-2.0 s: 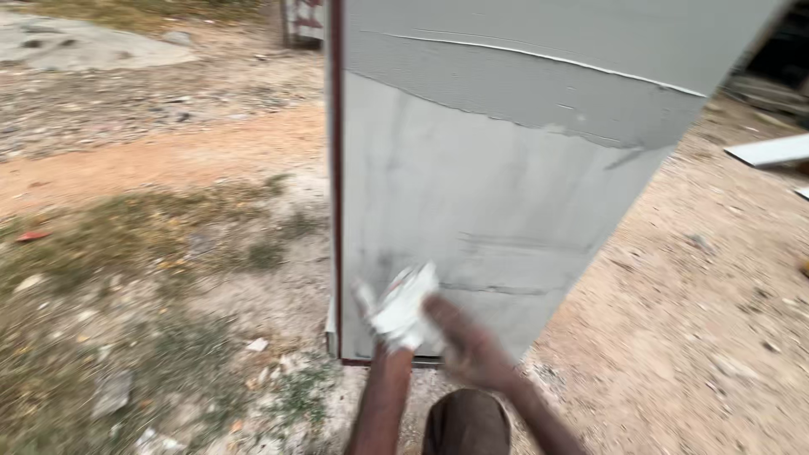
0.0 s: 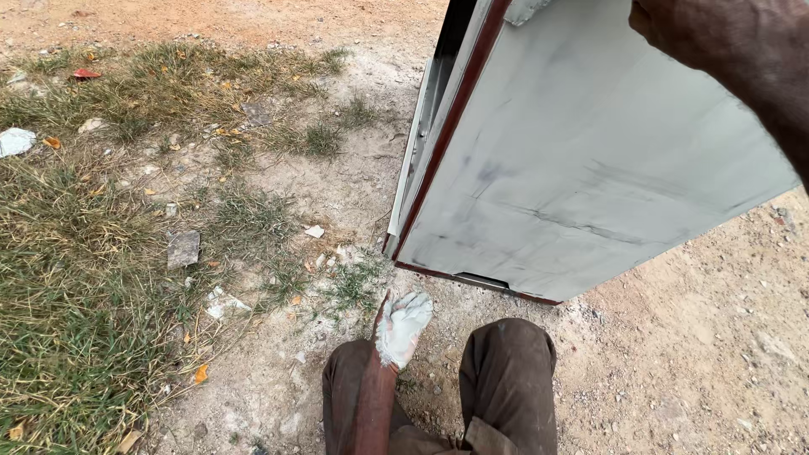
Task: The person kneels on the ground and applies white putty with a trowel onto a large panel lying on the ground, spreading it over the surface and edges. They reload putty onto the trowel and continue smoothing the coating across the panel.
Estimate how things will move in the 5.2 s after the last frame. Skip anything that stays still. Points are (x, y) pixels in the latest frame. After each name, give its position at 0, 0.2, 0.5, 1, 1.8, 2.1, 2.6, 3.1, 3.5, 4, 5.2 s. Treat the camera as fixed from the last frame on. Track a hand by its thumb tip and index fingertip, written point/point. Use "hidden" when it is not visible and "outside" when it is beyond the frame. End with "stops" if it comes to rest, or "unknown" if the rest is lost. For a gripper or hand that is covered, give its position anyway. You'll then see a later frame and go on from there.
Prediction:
putty-coated wide-blade trowel: hidden hidden (633, 32) (785, 101) (705, 250) (546, 281) (592, 209) (510, 78) (488, 87) (629, 112) (667, 239)
left hand: (388, 291)/(416, 282) (396, 290)/(427, 284) (398, 280)/(431, 274) (430, 266)/(456, 266) (501, 236)/(523, 232) (512, 213)/(545, 227) (472, 260)/(479, 266) (436, 301)/(448, 299) (440, 311)/(452, 310) (438, 311)/(440, 307) (545, 226)/(556, 232)

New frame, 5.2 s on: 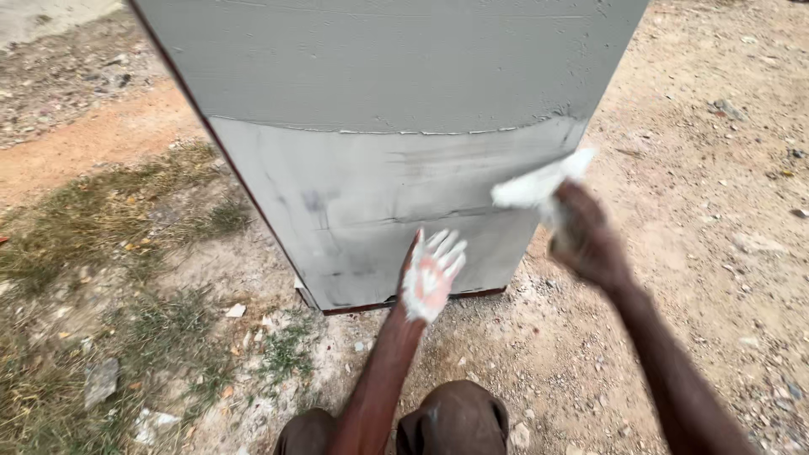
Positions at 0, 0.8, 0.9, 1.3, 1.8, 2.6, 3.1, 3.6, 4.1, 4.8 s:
putty-coated wide-blade trowel: (546, 192) (457, 256) (462, 255) (469, 202) (308, 146) (385, 243) outside outside outside outside
left hand: (417, 228)/(448, 226) (287, 256)/(331, 230) (320, 267)/(362, 249) (266, 294)/(311, 256) (269, 331)/(299, 296) (224, 276)/(279, 231) (265, 202)/(265, 201) (270, 180)/(252, 193) (271, 181)/(256, 199) (273, 191)/(268, 203)
right hand: (560, 224)/(557, 189) (457, 287)/(458, 260) (457, 292)/(451, 270) (469, 242)/(467, 205) (370, 127)/(319, 141) (406, 257)/(392, 258) outside outside outside outside

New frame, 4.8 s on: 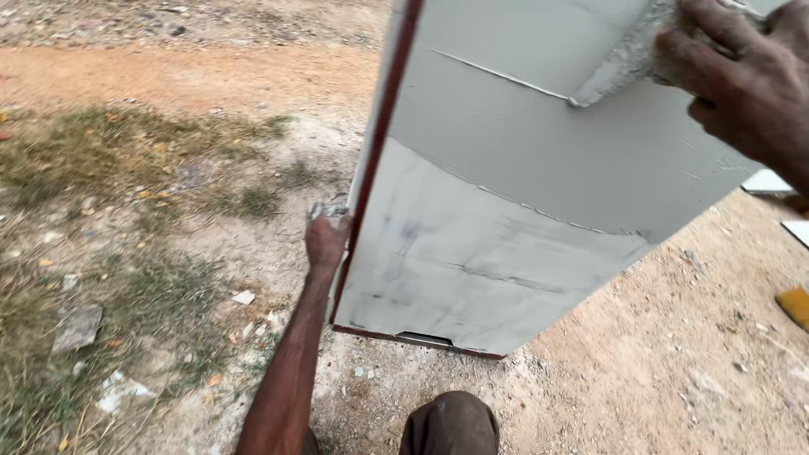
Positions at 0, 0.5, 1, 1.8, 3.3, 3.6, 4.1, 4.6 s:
putty-coated wide-blade trowel: (645, 53) outside (460, 326) (448, 402) hidden hidden (451, 210) (570, 236)
left hand: (356, 204)/(342, 212) (345, 223)/(327, 231) (423, 280)/(496, 284) (361, 325)/(380, 324) (393, 381)/(402, 372) (397, 392)/(407, 384) (390, 405)/(396, 399) (388, 409)/(390, 404)
right hand: (697, 92)/(662, 40) outside (480, 376)/(473, 323) (458, 411)/(441, 396) unknown

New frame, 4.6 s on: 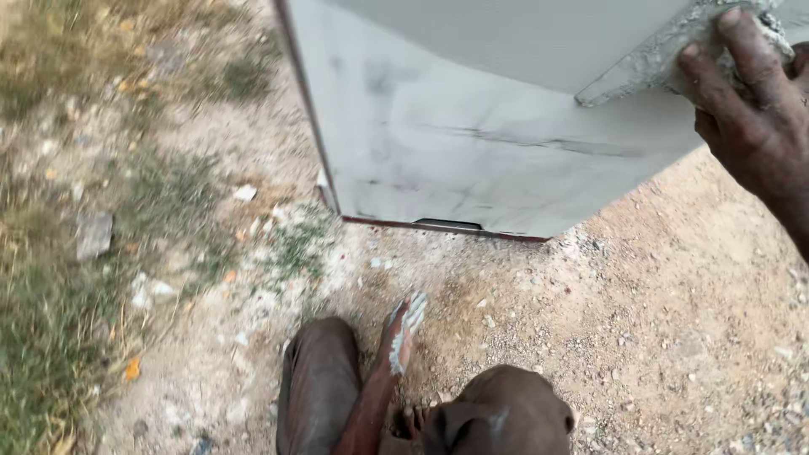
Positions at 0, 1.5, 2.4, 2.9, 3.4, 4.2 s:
putty-coated wide-blade trowel: (667, 53) (471, 231) outside outside outside outside
left hand: (408, 295)/(416, 288) (329, 186)/(387, 147) (311, 276)/(359, 260) (304, 287)/(350, 272) (308, 290)/(350, 275) (358, 268)/(391, 260)
right hand: (707, 97)/(696, 61) (480, 267)/(484, 219) outside outside outside outside

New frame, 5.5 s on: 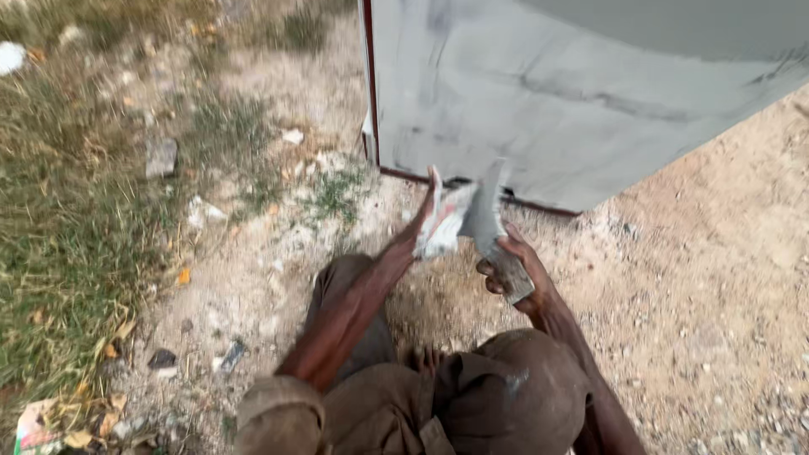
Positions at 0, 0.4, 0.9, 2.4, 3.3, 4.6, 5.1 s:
putty-coated wide-blade trowel: (489, 234) (481, 210) hidden (716, 104) (491, 216) outside outside
left hand: (440, 183)/(469, 165) (454, 198)/(466, 194) (433, 231)/(453, 230) (419, 260)/(436, 250) (460, 152)/(518, 151) (379, 214)/(421, 203) (385, 217)/(422, 204)
right hand: (502, 245)/(494, 222) (524, 222)/(473, 233) outside (744, 145)/(723, 116) (487, 274)/(504, 213) outside outside

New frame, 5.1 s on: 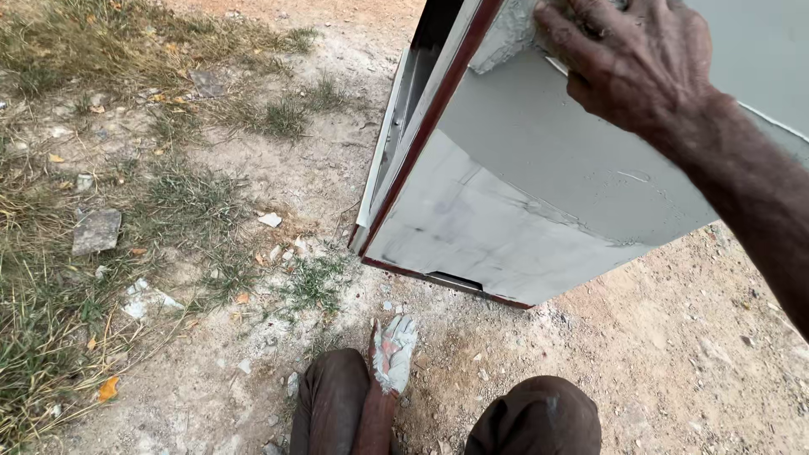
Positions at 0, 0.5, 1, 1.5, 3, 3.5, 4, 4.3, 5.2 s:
putty-coated wide-blade trowel: (512, 28) (535, 52) (751, 171) (577, 290) (503, 211) (520, 213) (535, 215) (543, 216) (569, 299)
left hand: (372, 310)/(404, 297) (369, 313)/(402, 303) (386, 313)/(416, 308) (513, 252)/(572, 265) (379, 292)/(390, 283) (400, 312)/(407, 306) (391, 315)/(393, 312) (386, 322)/(384, 322) (455, 297)/(448, 299)
right hand: (580, 56)/(546, 14) (601, 77)/(562, 38) (788, 209)/(762, 176) (592, 336)/(579, 303) (513, 224)/(513, 210) (503, 171)/(506, 175) (530, 196)/(511, 186) (578, 242)/(563, 222) (555, 330)/(577, 298)

